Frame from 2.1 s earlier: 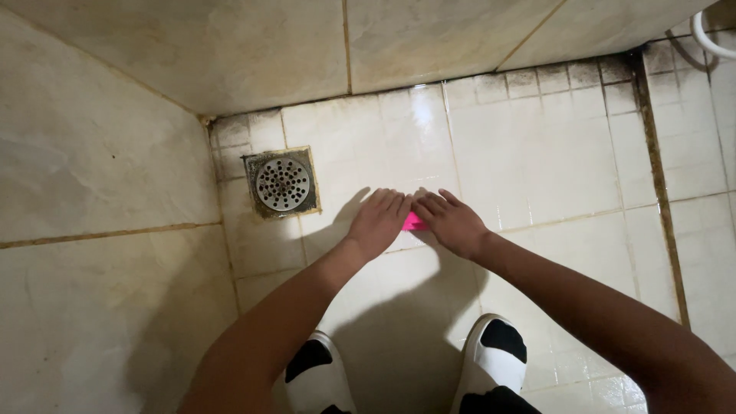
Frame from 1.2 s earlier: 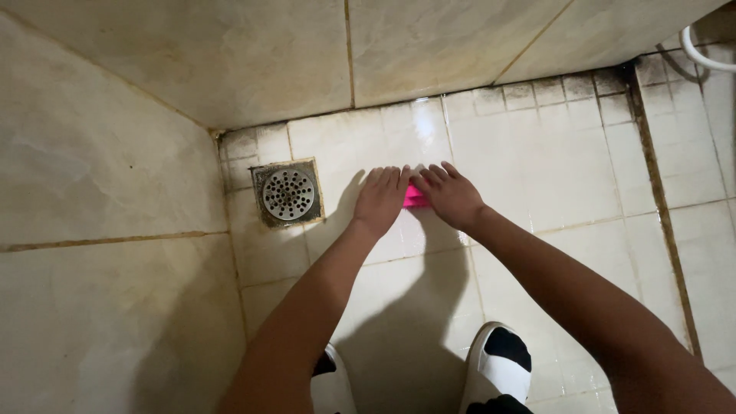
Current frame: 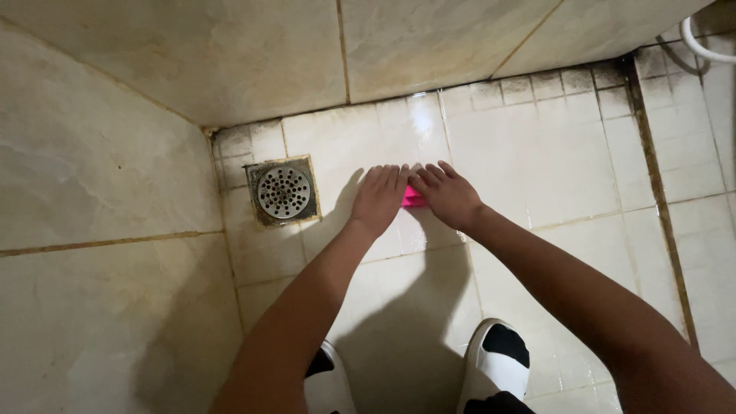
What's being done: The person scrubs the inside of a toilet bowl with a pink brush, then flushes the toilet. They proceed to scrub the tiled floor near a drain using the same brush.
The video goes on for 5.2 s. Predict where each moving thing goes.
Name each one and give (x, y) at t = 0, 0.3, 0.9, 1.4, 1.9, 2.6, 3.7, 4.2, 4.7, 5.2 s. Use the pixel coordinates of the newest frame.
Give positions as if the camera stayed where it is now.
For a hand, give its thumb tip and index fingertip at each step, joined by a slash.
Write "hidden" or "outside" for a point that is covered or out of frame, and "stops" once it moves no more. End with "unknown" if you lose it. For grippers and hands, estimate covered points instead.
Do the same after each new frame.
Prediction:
pink scrub brush: (412, 195) (412, 230) (409, 231) (412, 217) (414, 194) (414, 210) (408, 196) (401, 205) (400, 209) (393, 194)
left hand: (395, 191)/(404, 166) (396, 223)/(406, 198) (394, 225)/(405, 200) (394, 213)/(404, 188) (398, 189)/(404, 166) (397, 208)/(406, 184) (388, 196)/(394, 172) (383, 202)/(392, 177) (386, 221)/(390, 191) (380, 199)/(381, 167)
right hand: (430, 199)/(412, 175) (428, 230)/(414, 205) (423, 234)/(411, 208) (432, 217)/(416, 193) (431, 197)/(415, 172) (434, 213)/(415, 186) (427, 202)/(410, 171) (410, 217)/(406, 184) (426, 228)/(406, 193) (409, 214)/(384, 195)

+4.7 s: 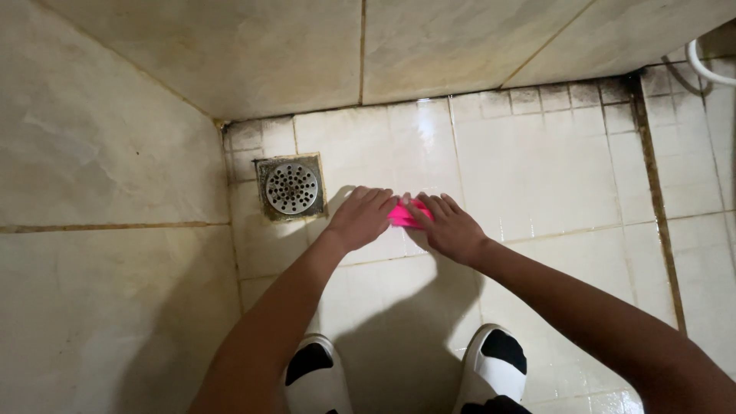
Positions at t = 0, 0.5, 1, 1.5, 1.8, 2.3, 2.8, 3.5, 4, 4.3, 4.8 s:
pink scrub brush: (404, 214) (398, 198) (408, 135) (439, 116) (362, 144) (428, 123) (423, 154) (443, 187) (419, 213) (419, 224) (417, 201)
left hand: (390, 225)/(395, 196) (385, 203)/(388, 171) (374, 179)/(378, 148) (355, 179)/(358, 147) (358, 176)/(361, 146) (353, 178)/(356, 149) (364, 184)/(375, 156) (401, 203)/(413, 171) (405, 209)/(414, 177) (402, 216)/(413, 195) (401, 196)/(408, 171)
right hand: (429, 234)/(411, 198) (412, 220)/(389, 199) (421, 161)/(410, 132) (443, 139)/(444, 108) (381, 164)/(372, 140) (437, 151)/(434, 119) (438, 179)/(427, 155) (466, 217)/(443, 185) (420, 225)/(417, 195) (429, 233)/(422, 207) (425, 204)/(421, 173)

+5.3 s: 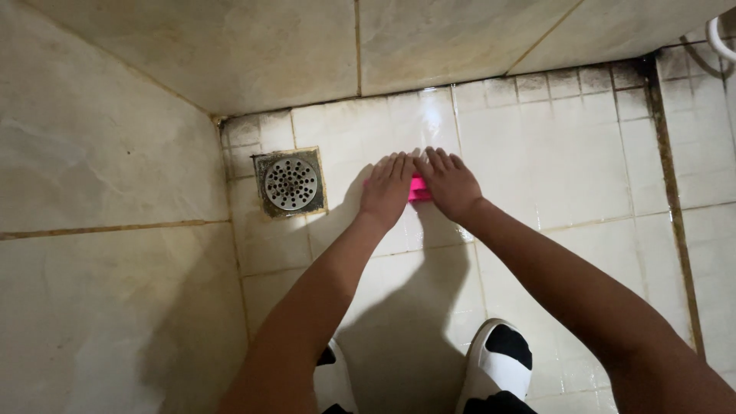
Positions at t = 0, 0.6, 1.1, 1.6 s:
pink scrub brush: (419, 187) (417, 184) (417, 195) (417, 221)
left hand: (402, 183)/(408, 157) (402, 179)/(407, 152) (402, 186)/(409, 159) (404, 213)/(412, 187)
right hand: (425, 191)/(420, 158) (429, 188)/(418, 153) (428, 197)/(419, 165) (422, 228)/(417, 194)

